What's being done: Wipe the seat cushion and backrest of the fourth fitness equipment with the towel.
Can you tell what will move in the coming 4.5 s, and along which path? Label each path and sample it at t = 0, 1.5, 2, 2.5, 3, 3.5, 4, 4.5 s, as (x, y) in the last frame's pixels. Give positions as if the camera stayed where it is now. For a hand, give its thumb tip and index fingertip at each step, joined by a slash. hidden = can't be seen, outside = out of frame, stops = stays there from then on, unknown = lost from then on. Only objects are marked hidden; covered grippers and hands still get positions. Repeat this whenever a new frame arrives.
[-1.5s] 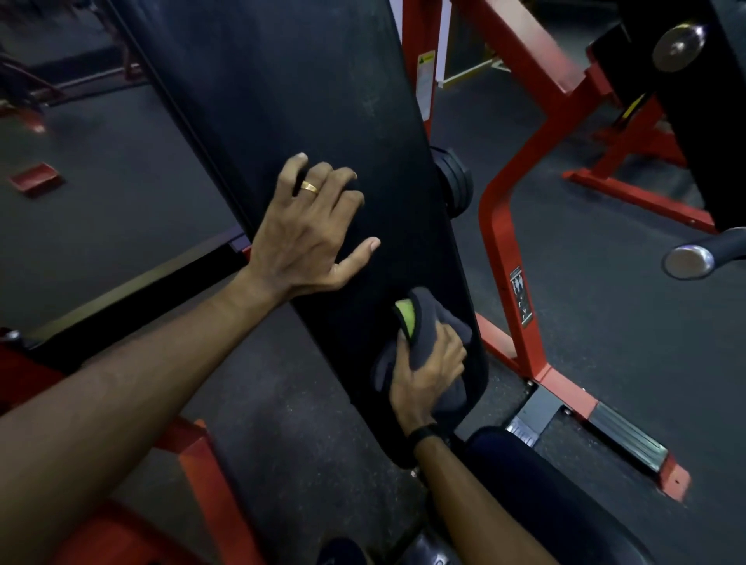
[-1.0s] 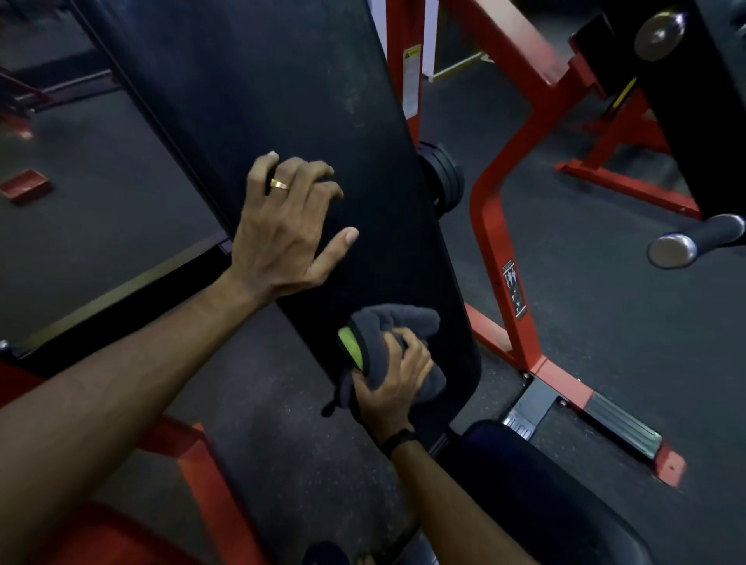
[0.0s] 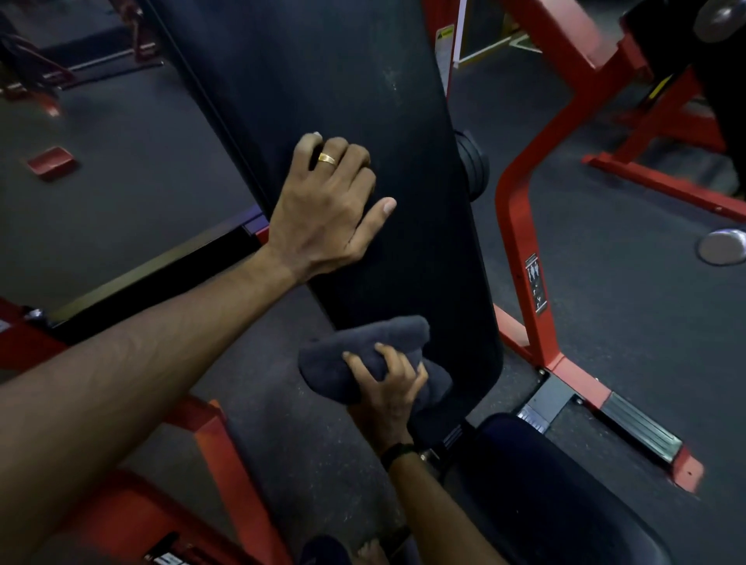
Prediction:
gray and green towel: (371, 359) outside outside outside (430, 104) (455, 208) (414, 23) (409, 169)
left hand: (388, 192)/(352, 184) (172, 7)/outside outside (337, 61)/outside (360, 92)/outside (365, 114)/(340, 2) (365, 117)/(340, 3) (375, 157)/(370, 21)
right hand: (347, 376)/(351, 348) outside outside outside (421, 74)/(465, 73) (462, 178)/(478, 189) outside (343, 196)/(391, 121)

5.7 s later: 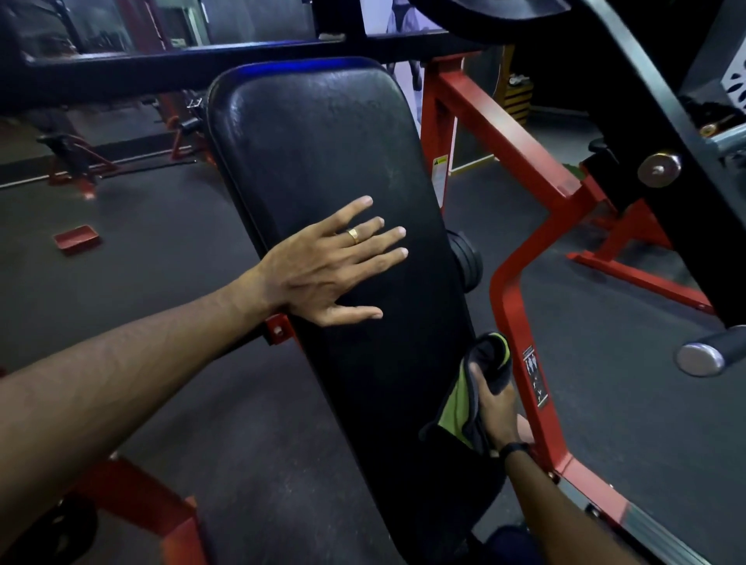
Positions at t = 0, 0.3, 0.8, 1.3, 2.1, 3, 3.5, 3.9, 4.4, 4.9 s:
gray and green towel: (476, 390) (452, 309) (449, 303) (471, 371) (482, 398) hidden hidden hidden (464, 400) (464, 407)
left hand: (385, 299)/(399, 235) (386, 297)/(398, 235) (388, 291)/(386, 231) (384, 282)/(375, 235) (478, 344)/(451, 319) unknown
right hand: (468, 364)/(477, 360) (452, 280)/(463, 283) (449, 277)/(462, 282) (483, 347)/(483, 362) (488, 379)/(492, 394) unknown

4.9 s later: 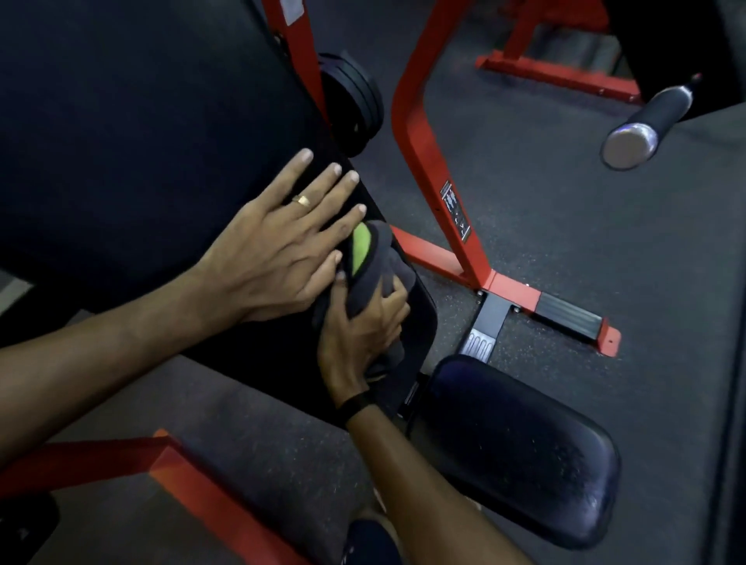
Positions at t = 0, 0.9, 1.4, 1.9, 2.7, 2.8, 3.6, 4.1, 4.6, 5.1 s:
gray and green towel: (373, 285) (345, 388) (382, 381) (411, 375) (429, 300) (394, 288) (370, 231) (271, 89) (267, 69) outside
left hand: (342, 244)/(358, 192) (335, 299)/(362, 259) unknown
right hand: (339, 273)/(369, 277) (308, 425)/(354, 373) unknown

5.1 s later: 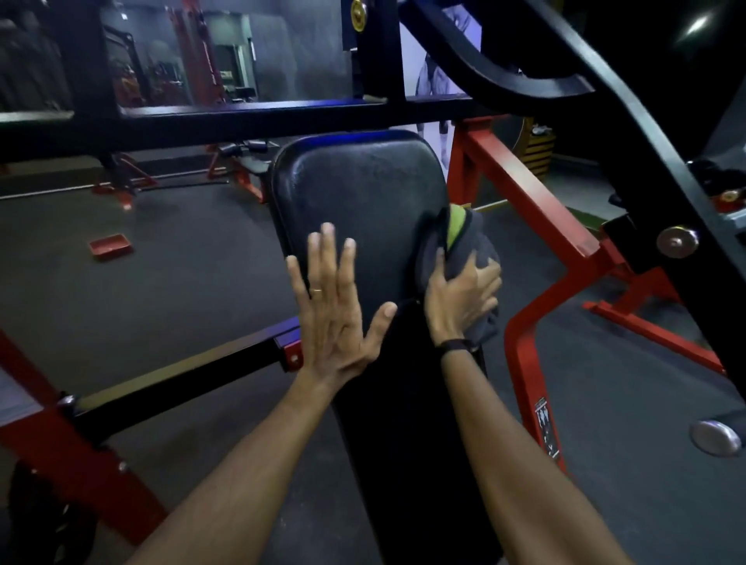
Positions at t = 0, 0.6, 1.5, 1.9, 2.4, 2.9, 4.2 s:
gray and green towel: (459, 266) (426, 225) (460, 298) (452, 251) (465, 294) (559, 482) outside
left hand: (388, 291)/(342, 236) (322, 277)/(279, 259) (330, 279)/(279, 255) (328, 276)/(279, 254) (330, 277)/(282, 258) (475, 436)/(414, 404) outside
right hand: (442, 249)/(473, 246) (400, 221)/(427, 199) (446, 307)/(469, 277) (444, 254)/(464, 233) (451, 310)/(470, 280) (535, 481)/(531, 430) outside

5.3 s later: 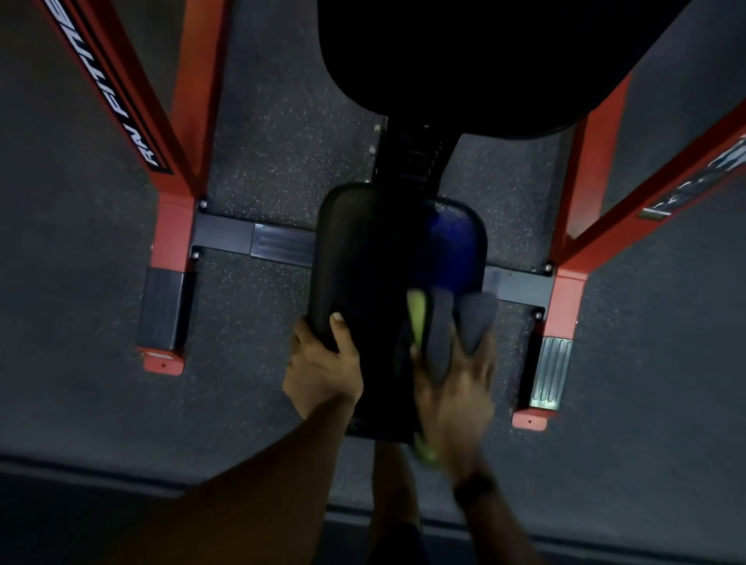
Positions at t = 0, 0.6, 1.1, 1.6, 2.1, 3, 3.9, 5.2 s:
gray and green towel: (449, 350) (444, 352) (371, 198) (341, 233) (416, 291) (432, 373) (465, 227) (320, 214)
left hand: (336, 313)/(310, 319) (335, 315)/(310, 324) (334, 313)/(316, 324) (309, 316)/(268, 306) (241, 298)/(256, 291) (337, 308)/(309, 287) (334, 307)/(306, 285) (333, 307)/(310, 290)
right hand: (413, 355)/(449, 318) (409, 361)/(446, 320) (317, 188)/(349, 179) (303, 260)/(311, 240) (380, 308)/(404, 263) (407, 394)/(433, 339) (455, 237)/(484, 213) (277, 222)/(296, 206)

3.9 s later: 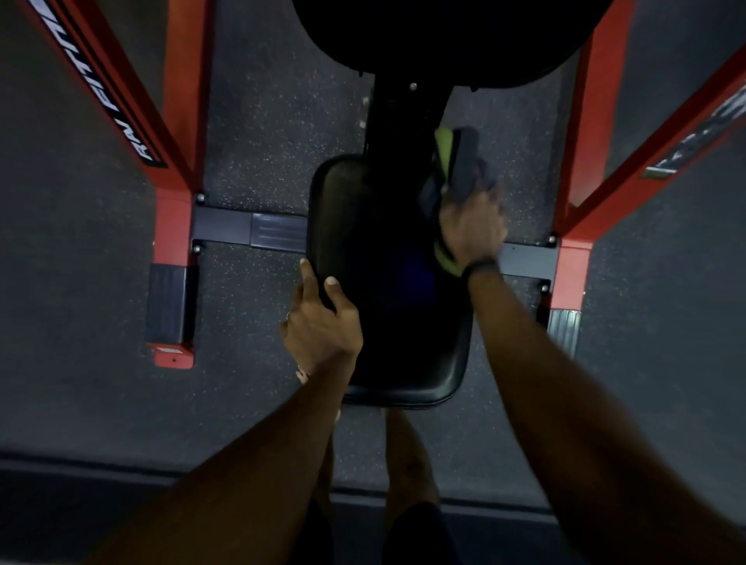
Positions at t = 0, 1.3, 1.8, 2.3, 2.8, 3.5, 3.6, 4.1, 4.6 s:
gray and green towel: (459, 192) (312, 189) (409, 169) (335, 199) (344, 291) (419, 210) (404, 274) (427, 179) (448, 213)
left hand: (330, 278)/(301, 259) (328, 279)/(306, 265) (328, 281)/(306, 268) (290, 275)/(260, 268) (186, 289)/(179, 274) (281, 276)/(273, 251) (291, 284)/(288, 259) (313, 286)/(297, 263) (315, 285)/(300, 264)
right hand: (450, 203)/(478, 177) (268, 200)/(287, 183) (355, 170)/(379, 158) (294, 231)/(305, 205) (315, 294)/(311, 247) (380, 211)/(405, 168) (372, 281)/(391, 233) (426, 187)/(445, 167) (441, 210)/(470, 183)

